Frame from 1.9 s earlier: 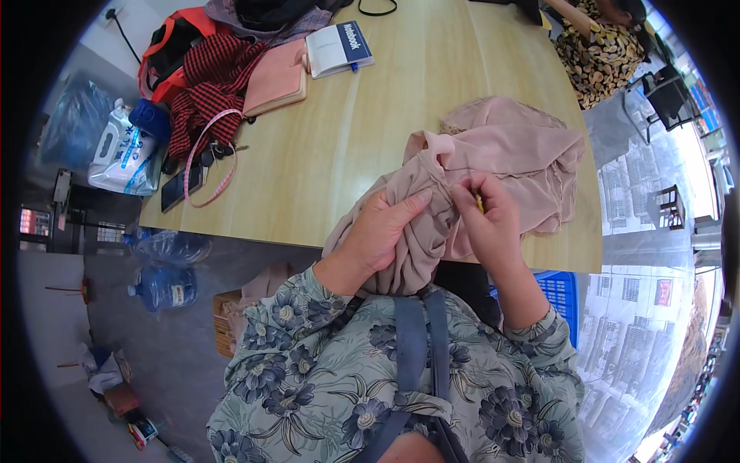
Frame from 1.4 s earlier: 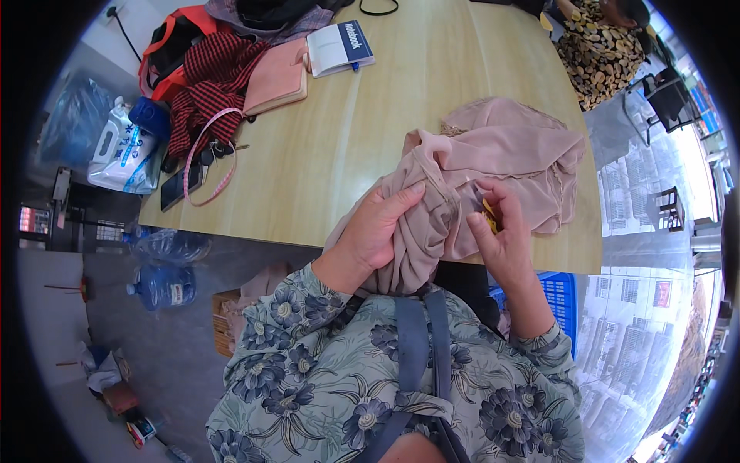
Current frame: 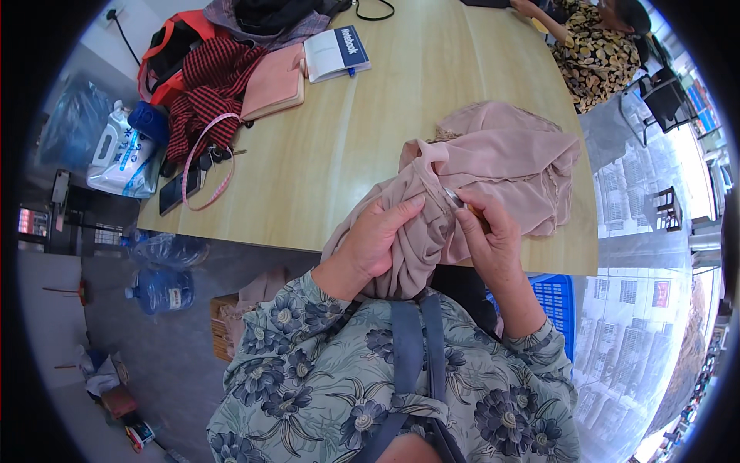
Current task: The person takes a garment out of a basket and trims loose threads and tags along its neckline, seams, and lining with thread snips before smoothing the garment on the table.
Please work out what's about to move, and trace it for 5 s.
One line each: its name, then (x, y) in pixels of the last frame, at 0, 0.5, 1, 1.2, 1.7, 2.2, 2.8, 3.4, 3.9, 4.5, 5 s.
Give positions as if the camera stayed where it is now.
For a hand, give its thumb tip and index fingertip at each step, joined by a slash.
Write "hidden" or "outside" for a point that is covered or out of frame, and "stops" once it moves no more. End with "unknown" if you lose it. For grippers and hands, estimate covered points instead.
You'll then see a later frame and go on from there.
dusty pink garment with beige lining: hidden (463, 171) (448, 177) (442, 179) (444, 177) (464, 192) (434, 179) (445, 174) (443, 168) (447, 172) (450, 172)
yellow-handled thread snips: (462, 205) (453, 208) (462, 225) (460, 218) (501, 182) (551, 176) (481, 203) (493, 150) (470, 196) (447, 224) (502, 253)
right hand: (456, 215)/(460, 196) (453, 218)/(457, 195) (443, 228)/(453, 206) (447, 216)/(452, 202) (487, 185)/(489, 177) (531, 173)/(532, 179) (473, 207)/(478, 197) (487, 160)/(490, 151) (456, 192)/(461, 182) (426, 220)/(429, 223) (489, 251)/(484, 253)

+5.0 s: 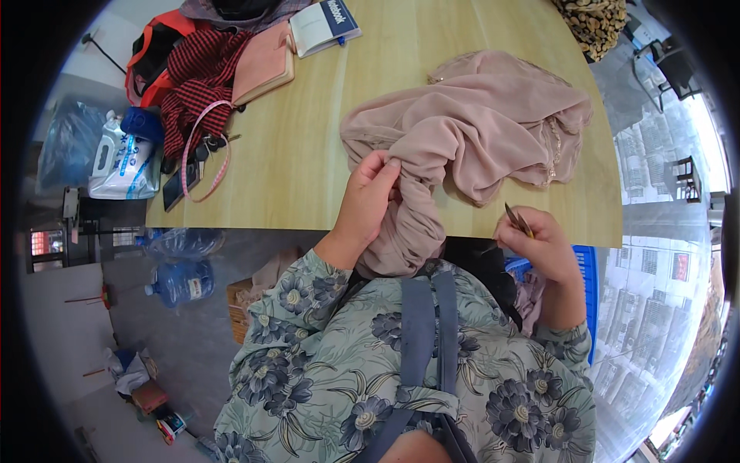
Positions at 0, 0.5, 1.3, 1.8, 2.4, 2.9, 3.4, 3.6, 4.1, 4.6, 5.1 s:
dusty pink garment with beige lining: (457, 133) (475, 138) (472, 137) (399, 144) (401, 156) (417, 165) (410, 159) (405, 160) (411, 163) (399, 161) (394, 163)
yellow-handled thread snips: (519, 222) (551, 165) (456, 231) (462, 145) (416, 267) (494, 295) (528, 231) (455, 234) (463, 210) (472, 203) (457, 181)
left hand: (398, 159)/(407, 159) (436, 177)/(443, 177) (370, 48)/(412, 52) (232, 117)/(259, 99) (275, 133)/(271, 120) (362, 92)/(369, 92) (341, 58)/(365, 51) (330, 68)/(349, 61) (378, 174)/(375, 153) (434, 280)/(441, 269) (379, 249)/(382, 238)
right hand: (505, 220)/(500, 221) (540, 159)/(547, 152) (452, 227)/(434, 200) (447, 148)/(450, 129) (426, 261)/(408, 246) (498, 299)/(483, 289) (514, 238)/(515, 223) (456, 236)/(452, 216) (447, 213)/(446, 206) (453, 204)/(452, 198) (441, 189)/(447, 170)

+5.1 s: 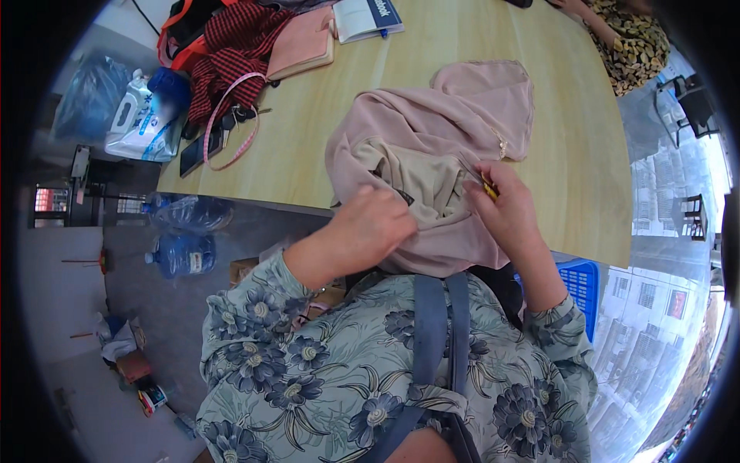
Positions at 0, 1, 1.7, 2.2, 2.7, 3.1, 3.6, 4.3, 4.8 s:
dusty pink garment with beige lining: (425, 156) (387, 184) (565, 269) (623, 353) (523, 278) (521, 299) (575, 280) (511, 353) (596, 267)
yellow-handled thread snips: (483, 182) (421, 129) (698, 196) hidden (648, 250) (635, 298) (702, 274) (671, 332) hidden
left hand: (400, 239)/(405, 227) (281, 213)/(286, 205) (491, 214)/(521, 210) (477, 307)/(484, 283) (401, 97)/(383, 87) (400, 13)/(395, 12) (399, 48)/(420, 37) (572, 41)/(596, 60) (516, 70)/(526, 77)
right hand: (468, 187)/(475, 171) (405, 139)/(399, 120) (688, 218)/(714, 207) unknown

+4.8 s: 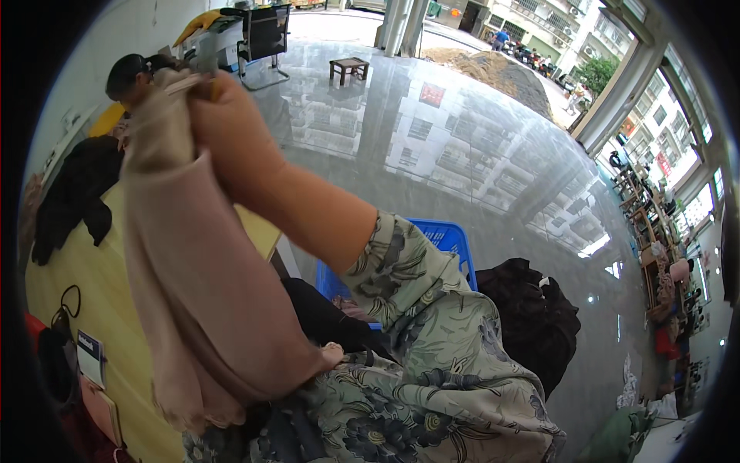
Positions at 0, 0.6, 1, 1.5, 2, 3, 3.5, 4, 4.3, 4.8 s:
dusty pink garment with beige lining: (214, 289) (140, 363) (170, 361) (191, 359) (200, 338) (173, 329) (166, 332) (159, 348) (166, 342) (158, 331)
yellow-handled thread snips: (206, 64) (185, 240) (192, 289) (240, 275) (244, 260) (253, 283) (245, 294) (231, 269) (246, 302) (164, 220)
left hand: (111, 308)/(121, 293) (101, 328)/(113, 321) (130, 345)/(116, 343) (178, 325)/(161, 311) (161, 297)/(142, 282) (206, 391)/(193, 377) (182, 396)/(186, 389) (156, 411)/(158, 401) (171, 413)/(174, 405) (153, 390)/(149, 385)
right hand: (169, 98)/(168, 87) (129, 263)/(120, 249) (199, 298)/(194, 292) (239, 279)/(234, 272) (241, 268)/(239, 261) (248, 294)/(242, 286) (244, 299)/(240, 291) (219, 279)/(222, 272) (247, 310)/(242, 301) (159, 232)/(161, 223)

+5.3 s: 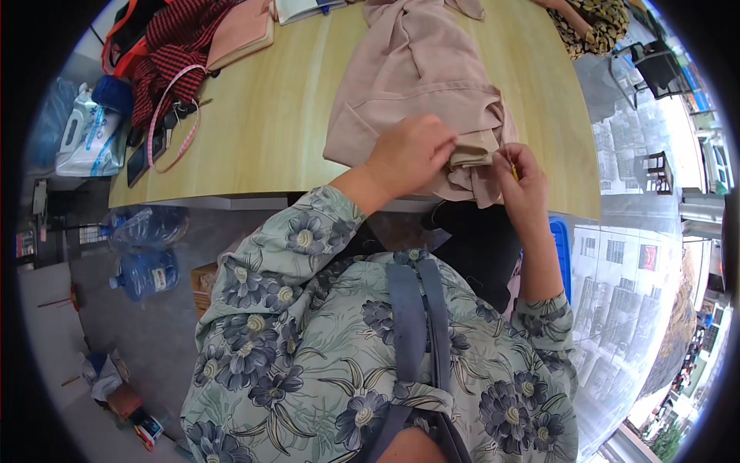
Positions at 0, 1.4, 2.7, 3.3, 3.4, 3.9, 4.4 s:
dusty pink garment with beige lining: (422, 87) (425, 98) (404, 114) (408, 117) stops
yellow-handled thread snips: (511, 166) (570, 148) (510, 210) (435, 212) (435, 212) (427, 222) (412, 224)
left hand: (447, 149)/(453, 135) (425, 171)/(431, 154) (378, 241)/(371, 230) (394, 216)/(383, 216) (389, 215)/(381, 217) (373, 224)/(382, 232) (380, 227)/(388, 237)
right hand: (497, 156)/(502, 155) (542, 137)/(553, 147) (475, 201)/(482, 197) (414, 214)/(417, 199) (413, 213)/(417, 198) (417, 228)/(421, 202) (413, 235)/(413, 205)

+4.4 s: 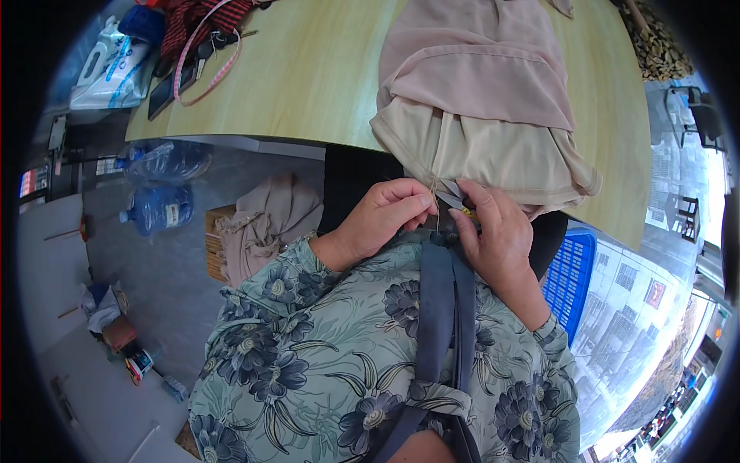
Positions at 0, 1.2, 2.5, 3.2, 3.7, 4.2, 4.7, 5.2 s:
dusty pink garment with beige lining: (478, 93) (478, 93) (478, 92) (485, 74) (491, 71) (486, 67) stops
yellow-handled thread snips: (460, 203) (454, 195) (461, 202) (510, 163) (525, 169) (510, 142) stops
left hand: (425, 198)/(432, 211) (436, 208)/(440, 217) (421, 173)/(426, 184) (471, 142)/(467, 141) (488, 129)/(485, 127) (488, 125)/(484, 121) (490, 124)/(488, 122) (495, 125)/(493, 122)
right hand: (458, 214)/(466, 183) (460, 209)/(462, 187) (460, 205)/(463, 181) (493, 159)/(492, 155) (512, 165)/(519, 151) (524, 156)/(526, 141) stops

